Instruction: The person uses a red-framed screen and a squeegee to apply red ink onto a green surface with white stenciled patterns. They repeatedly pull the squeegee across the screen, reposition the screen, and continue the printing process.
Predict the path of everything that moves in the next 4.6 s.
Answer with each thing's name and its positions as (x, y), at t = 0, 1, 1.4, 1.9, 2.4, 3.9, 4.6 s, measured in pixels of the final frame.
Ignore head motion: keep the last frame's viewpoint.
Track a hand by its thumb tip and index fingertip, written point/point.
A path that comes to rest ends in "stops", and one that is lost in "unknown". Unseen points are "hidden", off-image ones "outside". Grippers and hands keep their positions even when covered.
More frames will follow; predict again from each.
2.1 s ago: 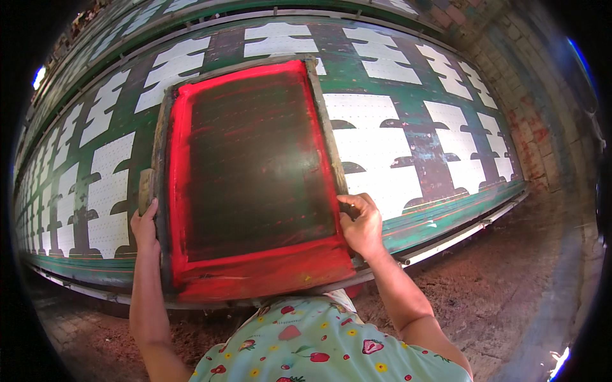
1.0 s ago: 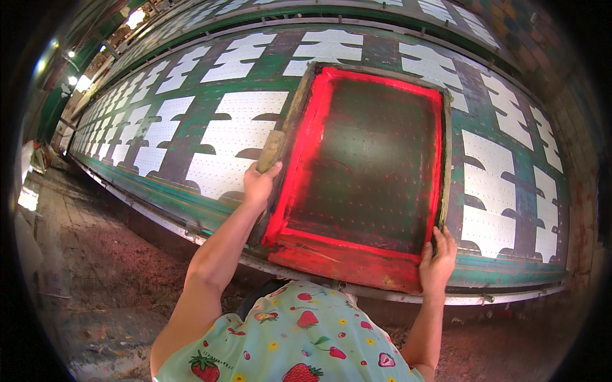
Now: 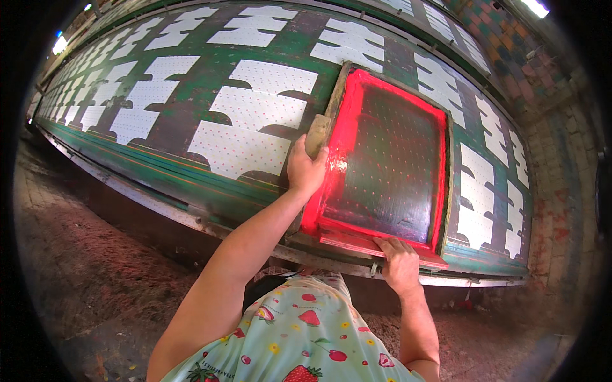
red-bordered wooden printing screen: (384, 162) (379, 161) (376, 159) (382, 166) (388, 167) (392, 168) (439, 180)
red ink-covered squeegee: (382, 248) (408, 104) (408, 96) (407, 128) (382, 232) (373, 255) (430, 258)
left hand: (321, 147)/(303, 134) (289, 150)/(290, 145) (286, 150)/(287, 152) (290, 146)/(294, 151) (314, 144)/(302, 136) (293, 148)/(282, 146) (363, 154)/(347, 148)
right hand: (389, 257)/(378, 239) (402, 108)/(395, 97) (404, 98)/(396, 90) (400, 131)/(393, 123) (383, 237)/(376, 222) (432, 234)/(438, 217) (470, 232)/(473, 222)

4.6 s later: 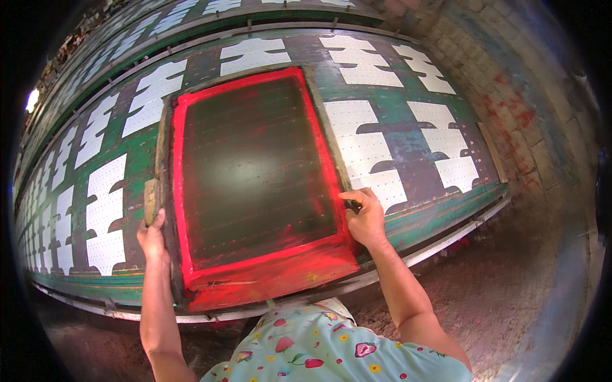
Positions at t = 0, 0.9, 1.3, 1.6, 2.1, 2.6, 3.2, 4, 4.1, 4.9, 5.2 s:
red-bordered wooden printing screen: (253, 180) (347, 164) (342, 167) (348, 168) (346, 168) (345, 163) (342, 166) (339, 167) (341, 168) stops
red ink-covered squeegee: (273, 282) (367, 255) (370, 253) (372, 250) (380, 234) (372, 227) (338, 111) (326, 90) (330, 99) (377, 235) (377, 252)
left hand: (162, 210)/(157, 208) (270, 193)/(241, 197) (269, 193)/(245, 201) (276, 190)/(258, 196) (279, 186)/(254, 183) (267, 192)/(252, 185) (258, 204)/(246, 197) (255, 205)/(249, 198) (256, 202)/(250, 196) (274, 186)/(255, 183) (272, 189)/(256, 187)
right hand: (351, 210)/(343, 196) (422, 201)/(420, 187) (405, 242)/(402, 226) (400, 260)/(385, 248) (394, 239)/(378, 231) (385, 231)/(368, 219) (341, 115)/(332, 109) (330, 93)/(324, 92) (334, 101)/(327, 100) (385, 235)/(373, 228) (372, 268)/(371, 245)

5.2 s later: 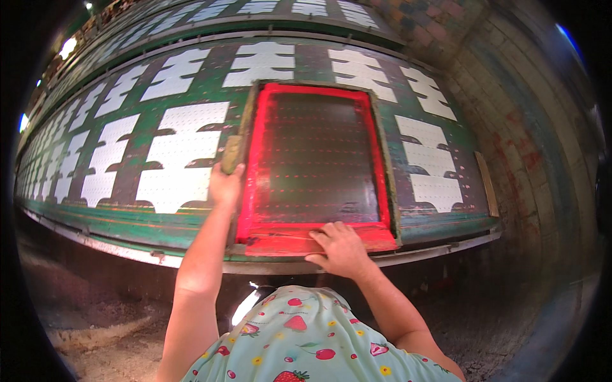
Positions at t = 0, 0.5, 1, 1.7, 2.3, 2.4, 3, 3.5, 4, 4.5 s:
red-bordered wooden printing screen: (314, 162) (323, 164) (318, 163) (355, 155) (421, 165) (422, 167) (427, 172) (429, 167) (433, 172) (433, 170)
red ink-covered squeegee: (320, 243) (312, 247) (315, 252) (353, 244) (426, 238) (429, 239) (433, 236) (446, 226) (449, 229) (442, 198)
left hand: (242, 165)/(231, 162) (228, 168)/(220, 165) (230, 171)/(223, 170) (252, 159)/(244, 157) (365, 171)/(351, 170) (371, 171)/(358, 170) (374, 173)/(362, 170) (386, 173)/(369, 174) (390, 170)/(372, 163) (389, 171)/(371, 165)
right hand: (309, 256)/(314, 233) (384, 221)/(388, 206) (385, 220)/(387, 203) (419, 204)/(418, 192) (462, 213)/(462, 202) (463, 214)/(463, 204) (470, 211)/(470, 203) (459, 235)/(454, 225) (457, 231)/(448, 224) (447, 201)/(439, 190)

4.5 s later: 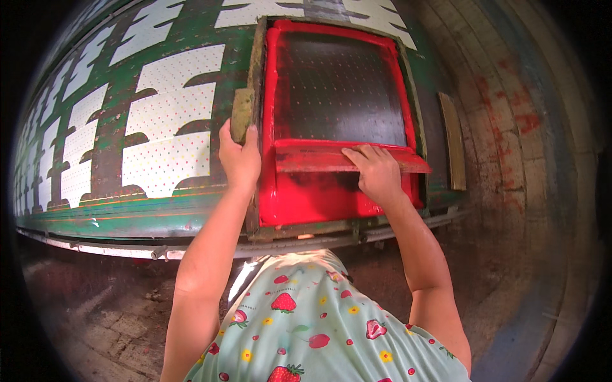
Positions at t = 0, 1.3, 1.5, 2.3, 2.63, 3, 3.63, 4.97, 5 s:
red-bordered wooden printing screen: (339, 117) (317, 124) (320, 124) (332, 110) (316, 115) (293, 118) (302, 126) (323, 117) (323, 117)
red ink-covered squeegee: (354, 160) (344, 35) (346, 54) (361, 207) (364, 217) (370, 215) stops
left hand: (252, 126)/(232, 119) (240, 138)/(223, 131) (241, 134)/(225, 128) (245, 118)/(226, 116) (235, 123)/(219, 124) (222, 126)/(212, 127) (228, 130)/(217, 134) (462, 173)/(469, 155) (461, 172)/(467, 155)
right hand: (363, 166)/(348, 149) (344, 37)/(335, 33) (348, 56)/(338, 52) (351, 217)/(351, 199) (377, 228)/(374, 206) (426, 186)/(427, 175) (417, 181)/(421, 165) (501, 193)/(502, 188) (501, 191)/(501, 185)

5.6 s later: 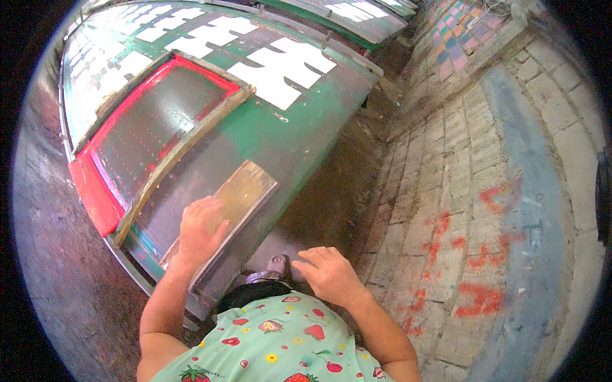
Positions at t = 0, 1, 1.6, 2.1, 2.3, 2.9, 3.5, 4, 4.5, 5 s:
red-bordered wooden printing screen: (153, 137) (153, 137) (153, 137) (153, 137) (153, 137) (153, 137) (153, 137) (153, 137) (179, 144) (177, 149)
left hand: (223, 223)/(220, 204) (303, 156)/(297, 142) (306, 253)/(295, 248) (282, 360)/(271, 366) (265, 372)/(254, 378) outside (94, 311)/(89, 304) (78, 192)/(74, 187) (109, 118)/(104, 109) (115, 115)/(113, 115)
right hand: (307, 274)/(298, 264) (336, 137)/(330, 137) (321, 184)/(316, 190) (295, 281)/(290, 295) (267, 300)/(259, 313) (183, 348)/(180, 356) (163, 300)/(145, 303) (160, 271)/(148, 263) (151, 220)/(170, 202) (151, 211)/(172, 201)

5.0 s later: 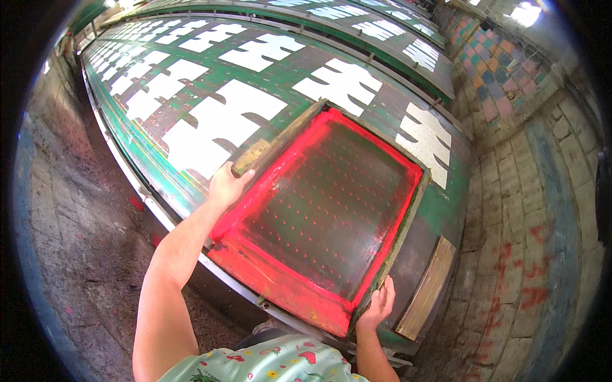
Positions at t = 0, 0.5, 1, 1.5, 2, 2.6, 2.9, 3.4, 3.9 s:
red-bordered wooden printing screen: (325, 212) (331, 209) (384, 260) (402, 282) (435, 278) (448, 218) (456, 179) (460, 136) (442, 107)
red ink-covered squeegee: (277, 285) (305, 300) (404, 375) (426, 380) (468, 358) (490, 284) (501, 233) (501, 175) (486, 136)
left hand: (252, 173)/(235, 167) (254, 168)/(247, 168) (310, 276)/(300, 266) (348, 308)/(337, 294) (405, 320)/(396, 310) (417, 254)/(406, 245) (437, 195)/(426, 187) (452, 148)/(443, 143) (448, 130)/(440, 127)
right hand: (376, 291)/(390, 278) (415, 297)/(416, 273) (466, 328)/(464, 306) (479, 335)/(476, 313) (500, 309)/(495, 293) (512, 238)/(505, 224) (516, 199)/(507, 188) (507, 146)/(499, 138) (483, 104)/(474, 99)

